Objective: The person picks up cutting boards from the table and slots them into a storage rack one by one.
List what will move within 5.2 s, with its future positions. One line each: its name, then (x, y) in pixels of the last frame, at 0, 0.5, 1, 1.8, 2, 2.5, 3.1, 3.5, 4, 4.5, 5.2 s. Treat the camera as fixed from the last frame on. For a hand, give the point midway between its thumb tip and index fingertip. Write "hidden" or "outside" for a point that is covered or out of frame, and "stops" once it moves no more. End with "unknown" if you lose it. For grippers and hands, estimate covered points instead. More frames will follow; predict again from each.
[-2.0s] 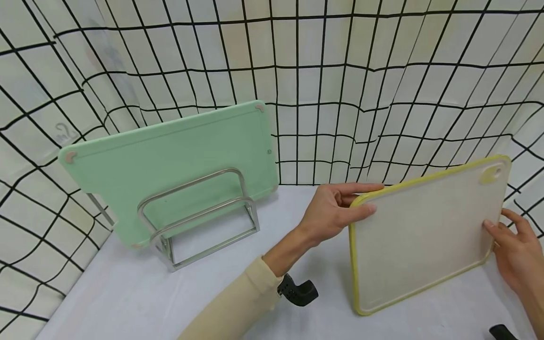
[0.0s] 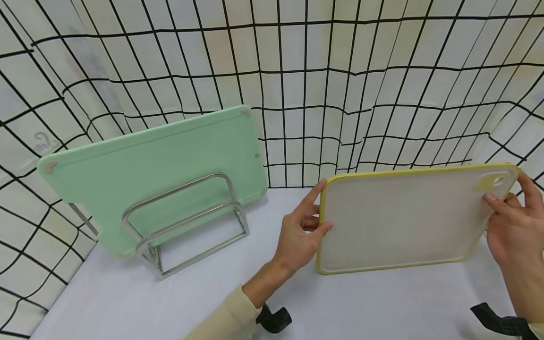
white cutting board with yellow rim: (407, 221) (398, 219) (392, 219) (380, 216) (381, 216) (374, 211) (354, 191) (340, 183) (321, 178) (308, 175) (293, 173)
left hand: (319, 205) (308, 202) (299, 200) (292, 188) (295, 185) (290, 183) (270, 166) (257, 160) (241, 157) (229, 155) (216, 153)

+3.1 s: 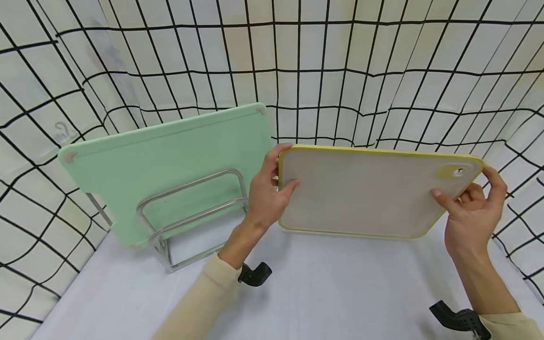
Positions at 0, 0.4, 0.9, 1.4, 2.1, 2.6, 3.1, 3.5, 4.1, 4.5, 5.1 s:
white cutting board with yellow rim: (369, 193) (355, 184) (336, 179) (322, 175) (307, 172) (296, 171) (285, 171) (276, 171) (262, 172) (252, 172) (238, 176)
left hand: (285, 164) (273, 158) (257, 154) (245, 152) (232, 149) (219, 150) (206, 152) (196, 153) (179, 157) (166, 162) (149, 168)
right hand: (442, 178) (426, 168) (404, 163) (390, 156) (373, 150) (360, 145) (348, 141) (339, 137) (324, 134) (315, 132) (302, 132)

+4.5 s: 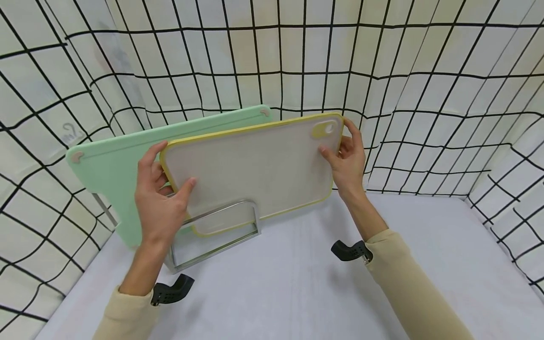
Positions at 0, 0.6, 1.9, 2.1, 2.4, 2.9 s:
white cutting board with yellow rim: (256, 174) (242, 178) (210, 185) (208, 186) (205, 186) (202, 186)
left hand: (172, 162) (155, 168) (111, 180) (106, 180) (104, 181) (100, 181)
right hand: (319, 134) (306, 134) (279, 138) (277, 139) (273, 141) (270, 150)

